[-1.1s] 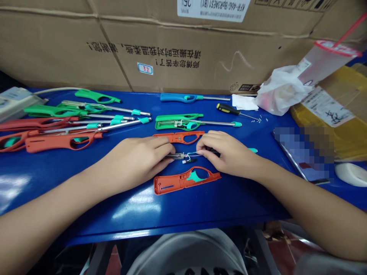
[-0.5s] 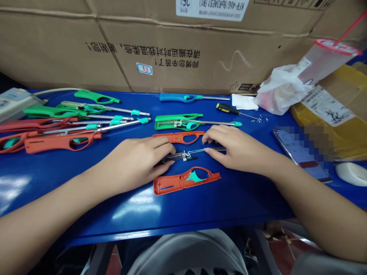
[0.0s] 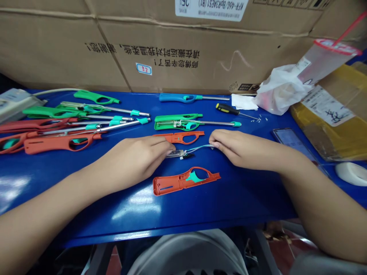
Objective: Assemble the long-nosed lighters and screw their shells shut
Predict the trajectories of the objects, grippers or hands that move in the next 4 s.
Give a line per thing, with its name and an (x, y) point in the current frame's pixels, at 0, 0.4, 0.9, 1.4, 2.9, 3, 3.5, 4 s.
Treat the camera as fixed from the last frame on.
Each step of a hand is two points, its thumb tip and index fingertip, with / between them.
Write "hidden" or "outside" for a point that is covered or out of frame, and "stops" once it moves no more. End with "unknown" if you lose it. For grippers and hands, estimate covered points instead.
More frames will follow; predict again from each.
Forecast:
clear fuel tank with attached tube, igniter and metal nozzle: (178, 154) (176, 158) (178, 158) (174, 158) (170, 187) (169, 188) (176, 205) (180, 210)
right hand: (212, 146)/(217, 153) (210, 150)/(214, 154) (207, 149)/(205, 156) (210, 153)/(204, 159) (220, 164)/(206, 167) (223, 175)/(216, 175) (230, 180)/(222, 180) (231, 174)/(223, 173)

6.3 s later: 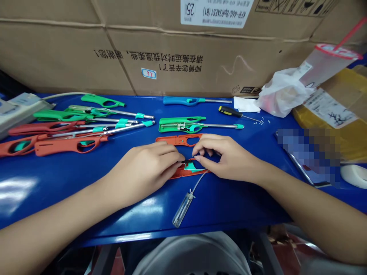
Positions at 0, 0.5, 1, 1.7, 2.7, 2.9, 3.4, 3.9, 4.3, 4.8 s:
orange lighter shell half: (181, 171) (186, 169) (186, 166) (186, 163) (185, 166) (185, 168) (184, 169) (184, 171) (184, 171) (187, 167)
teal lighter trigger: (191, 167) (192, 167) (192, 168) (200, 146) (210, 152) (209, 158) (208, 163) (206, 168) (209, 159) (213, 147)
clear fuel tank with attached tube, igniter and metal nozzle: (183, 209) (182, 209) (183, 207) (184, 204) (186, 204) stops
left hand: (181, 164)/(183, 163) (183, 176)/(190, 170) unknown
right hand: (199, 159)/(195, 159) (195, 166)/(190, 165) (196, 165)/(192, 165) (196, 140)/(201, 143) (201, 158)/(199, 157) (197, 163)/(195, 164) (197, 162)/(196, 165) (201, 162)/(201, 169) (202, 162)/(200, 169) (208, 155)/(203, 149)

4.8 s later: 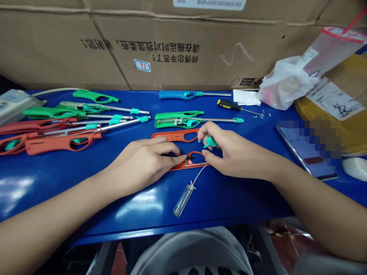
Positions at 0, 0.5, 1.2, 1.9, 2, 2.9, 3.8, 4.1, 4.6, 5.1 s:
teal lighter trigger: (210, 142) (202, 148) (198, 151) (196, 159) (194, 158) (195, 158) (195, 157) (195, 158) stops
left hand: (181, 163)/(184, 164) (181, 160)/(185, 158) (183, 161)/(186, 158) (189, 161)/(190, 161) (188, 160)/(188, 161) (181, 160)/(184, 159) stops
right hand: (205, 151)/(200, 144) (197, 152)/(196, 150) (197, 152)/(195, 149) (193, 159)/(195, 153) (194, 160)/(193, 156) (201, 162)/(194, 163) (207, 157)/(209, 164) (209, 157)/(206, 165) (207, 160)/(205, 165) (205, 156)/(203, 165)

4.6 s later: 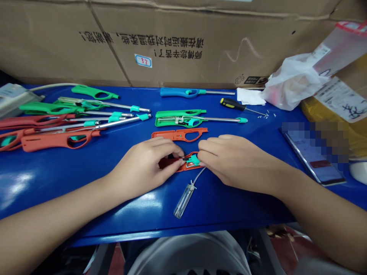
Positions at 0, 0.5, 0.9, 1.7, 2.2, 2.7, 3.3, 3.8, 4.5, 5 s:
left hand: (182, 161)/(182, 160) (181, 160)/(182, 159) (181, 160)/(182, 159) (181, 161)/(185, 160) (181, 161)/(185, 160) (183, 161)/(184, 160) (182, 162)/(184, 161) (182, 162)/(184, 161) (181, 161)/(188, 161) (184, 169)/(187, 162)
right hand: (209, 161)/(206, 167) (207, 158)/(205, 167) (207, 157)/(204, 165) (207, 157)/(205, 166) (208, 155)/(205, 164) (206, 157)/(206, 166) (206, 155)/(207, 164) (204, 157)/(205, 164) (207, 153)/(205, 162) (205, 157)/(205, 164)

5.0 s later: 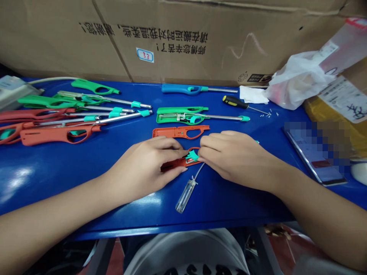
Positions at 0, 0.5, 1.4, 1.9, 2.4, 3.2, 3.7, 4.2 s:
left hand: (185, 166)/(189, 160) (183, 165)/(186, 159) (185, 163)/(193, 162) (185, 163)/(193, 163) (186, 166)/(188, 150) (189, 167)/(198, 155) (189, 164)/(196, 157) (186, 161)/(190, 157)
right hand: (206, 154)/(206, 161) (205, 154)/(207, 159) (209, 156)/(204, 161) (208, 155)/(205, 162) (204, 155)/(204, 163) (195, 157)/(199, 161) (205, 156)/(201, 155) (198, 160)/(195, 156)

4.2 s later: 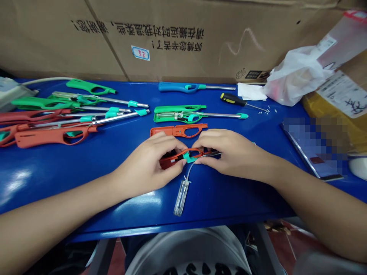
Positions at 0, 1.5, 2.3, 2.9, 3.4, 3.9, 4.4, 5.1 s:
orange lighter shell half: (181, 157) (182, 154) (183, 155) (184, 156) (186, 157) (186, 157) (185, 156) (186, 150)
teal lighter trigger: (189, 157) (187, 152) (189, 153) (197, 153) (198, 152) (198, 153) (198, 152) (193, 150)
clear fuel tank with attached tube, igniter and metal nozzle: (182, 197) (182, 192) (182, 193) (177, 178) (179, 159) (178, 160) (177, 159) (177, 150)
left hand: (183, 159)/(188, 156) (180, 159)/(182, 162) (182, 159)/(185, 161) (181, 176)/(177, 174) (179, 160)/(181, 158) (180, 162)/(184, 161) (179, 161)/(181, 160) (179, 159)/(191, 157)
right hand: (197, 159)/(194, 155) (206, 153)/(203, 158) (205, 155)/(208, 157) (218, 153)/(219, 156) (219, 152)/(221, 157) (217, 152)/(219, 156) (217, 151)/(218, 155) (210, 151)/(215, 152)

